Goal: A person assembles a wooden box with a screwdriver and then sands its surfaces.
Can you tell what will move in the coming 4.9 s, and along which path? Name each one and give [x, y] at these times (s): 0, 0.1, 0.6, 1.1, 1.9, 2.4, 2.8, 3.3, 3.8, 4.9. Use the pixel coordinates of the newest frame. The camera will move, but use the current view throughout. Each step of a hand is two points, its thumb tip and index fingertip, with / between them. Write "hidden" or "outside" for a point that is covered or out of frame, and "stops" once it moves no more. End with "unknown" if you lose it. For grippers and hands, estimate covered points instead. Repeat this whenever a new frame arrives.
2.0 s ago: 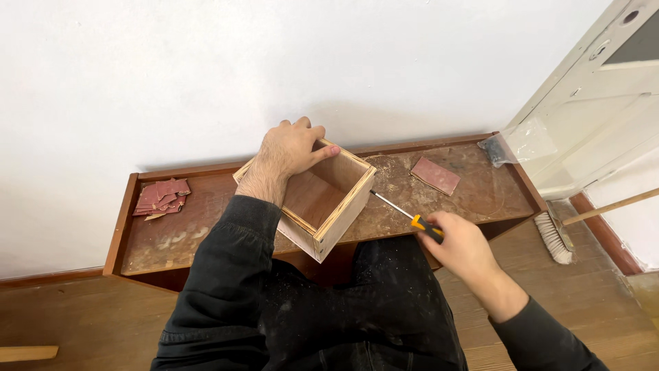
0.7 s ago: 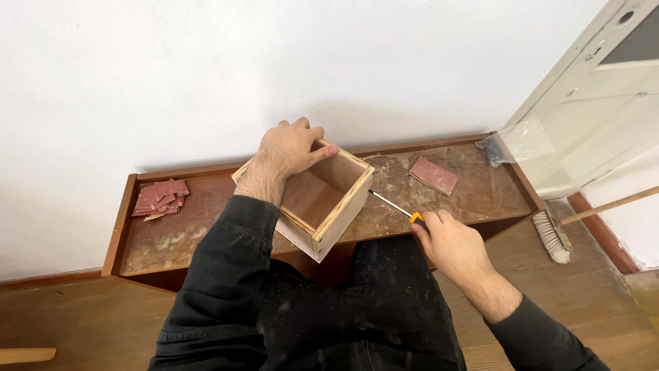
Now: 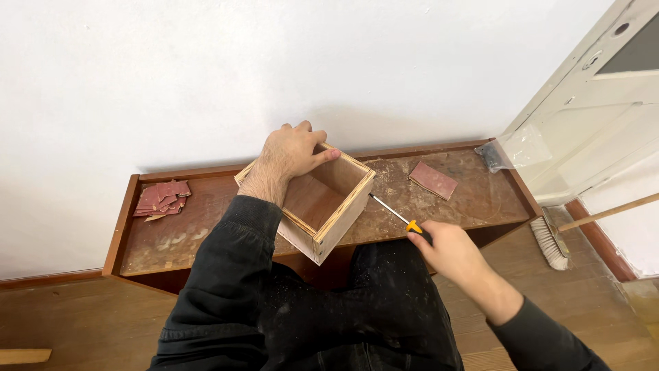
yellow and black screwdriver: [415, 229] [415, 228] [415, 227] [415, 229] [415, 229] [414, 229] [418, 228] [424, 231] [482, 196] [480, 194]
left hand: [344, 151]/[320, 147] [345, 151]/[321, 147] [344, 151]/[321, 147] [343, 150]/[319, 147] [343, 150]/[320, 146] [342, 152]/[320, 148] [343, 150]/[321, 146] [343, 151]/[321, 140] [330, 206]/[317, 164] [289, 232]/[250, 211]
right hand: [409, 236]/[421, 245] [411, 235]/[426, 238] [412, 227]/[419, 249] [410, 238]/[417, 243] [409, 225]/[417, 248] [411, 233]/[427, 238] [412, 219]/[421, 245] [422, 234]/[433, 249] [480, 206]/[491, 200] [337, 245]/[362, 198]

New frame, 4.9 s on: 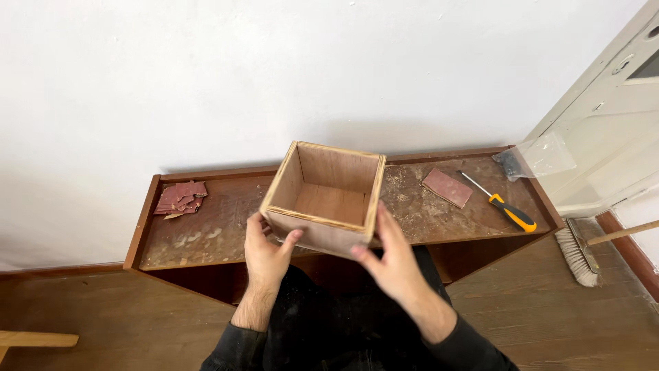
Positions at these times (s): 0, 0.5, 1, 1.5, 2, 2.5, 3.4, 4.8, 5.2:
plywood box: [324, 199] [343, 197] [358, 192] [359, 191] [351, 188] [347, 185] stops
reddish sandpaper sheet: [447, 188] [447, 188] [447, 188] [447, 188] [447, 188] [447, 188] [447, 188] [400, 207] [402, 197]
left hand: [302, 234]/[265, 212] [303, 228]/[291, 210] [309, 218]/[293, 188] [308, 206]/[302, 181] [307, 191]/[297, 169] [307, 213]/[289, 173] [307, 213]/[307, 191] [390, 207]/[376, 201] [327, 210]/[317, 185]
right hand: [349, 249]/[375, 202] [387, 230]/[391, 208] [401, 221]/[419, 179] [395, 195]/[408, 165] [380, 179]/[392, 159] [414, 176]/[411, 163] [458, 181]/[461, 171] [419, 214]/[412, 196] [414, 196]/[418, 195]

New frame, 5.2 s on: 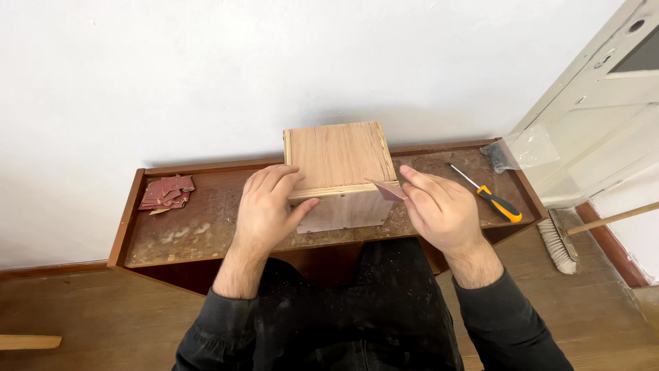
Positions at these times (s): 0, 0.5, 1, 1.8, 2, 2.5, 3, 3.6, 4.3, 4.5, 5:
reddish sandpaper sheet: [391, 190] [432, 165] [403, 173] [388, 174] [389, 176] [370, 177] [376, 177] [384, 171] [372, 178] [389, 177] [388, 178]
left hand: [316, 203]/[306, 179] [309, 203]/[300, 187] [309, 202]/[300, 187] [312, 205]/[304, 191] [318, 214]/[310, 196] [325, 224]/[298, 168] [324, 224]/[298, 169] [323, 223]/[296, 168] [322, 223]/[298, 167] [324, 223]/[299, 169] [329, 222]/[298, 169]
right hand: [403, 189]/[407, 188] [434, 169]/[436, 169] [402, 178]/[403, 181] [366, 191]/[367, 178] [372, 194]/[370, 178] [348, 196]/[351, 178] [359, 197]/[360, 179] [375, 185]/[376, 167] [354, 201]/[355, 181] [371, 194]/[373, 175] [372, 195]/[374, 177]

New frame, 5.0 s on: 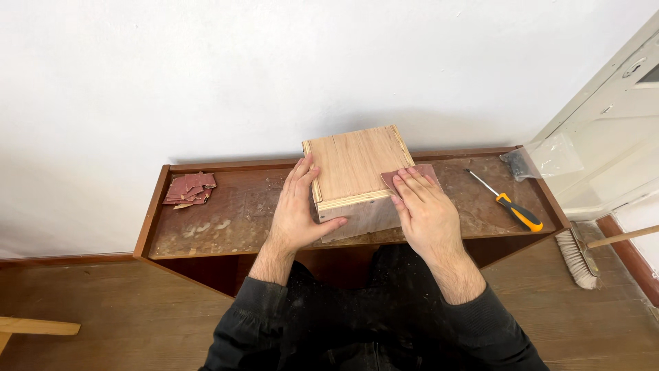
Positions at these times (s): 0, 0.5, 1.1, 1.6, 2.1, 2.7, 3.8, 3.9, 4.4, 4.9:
reddish sandpaper sheet: [411, 179] [365, 183] [329, 190] [358, 186] [357, 190] [343, 195] [351, 190] [375, 180] [421, 174] [423, 176]
left hand: [348, 221]/[320, 168] [353, 233]/[309, 186] [348, 231]/[313, 187] [353, 234]/[312, 188] [352, 232]/[312, 189] [350, 231]/[313, 189] [351, 237]/[315, 190] [354, 235]/[314, 189] [356, 234]/[313, 188] [346, 214]/[326, 173]
right hand: [392, 196]/[395, 178] [342, 205]/[345, 185] [313, 214]/[312, 196] [345, 205]/[346, 190] [342, 212]/[345, 196] [326, 220]/[326, 202] [335, 214]/[335, 196] [356, 203]/[357, 187] [397, 189]/[399, 175] [393, 188]/[400, 175]

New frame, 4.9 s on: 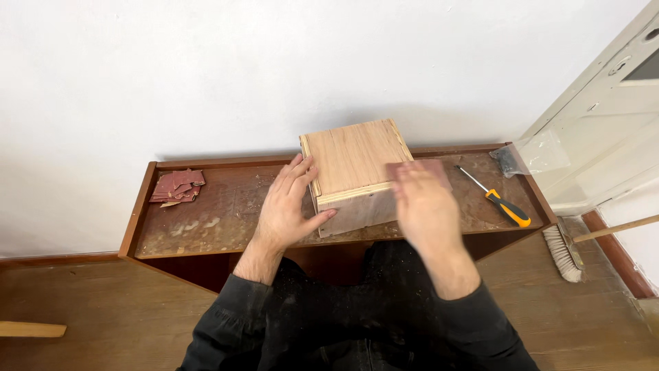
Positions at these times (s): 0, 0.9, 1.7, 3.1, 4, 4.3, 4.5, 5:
reddish sandpaper sheet: [416, 173] [407, 175] [373, 186] [342, 193] [406, 178] [354, 186] [417, 176] [420, 176]
right hand: [386, 185]/[392, 173] [380, 193]/[383, 180] [356, 205]/[361, 187] [326, 220]/[327, 199] [372, 190]/[379, 176] [335, 209]/[336, 189] [389, 189]/[394, 173] [393, 190]/[397, 174]

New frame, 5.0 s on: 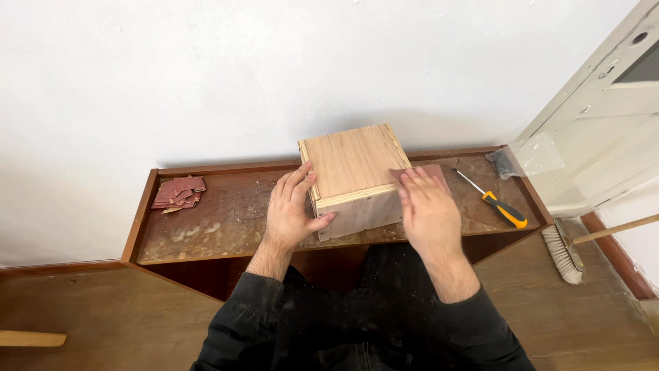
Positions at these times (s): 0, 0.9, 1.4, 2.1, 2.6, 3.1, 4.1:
reddish sandpaper sheet: [418, 179] [327, 196] [346, 193] [359, 187] [386, 174] [403, 168] [361, 141]
right hand: [392, 193]/[395, 178] [311, 221]/[312, 205] [334, 212]/[337, 199] [345, 207]/[346, 193] [366, 193]/[369, 183] [380, 183]/[381, 176] [349, 152]/[348, 145]

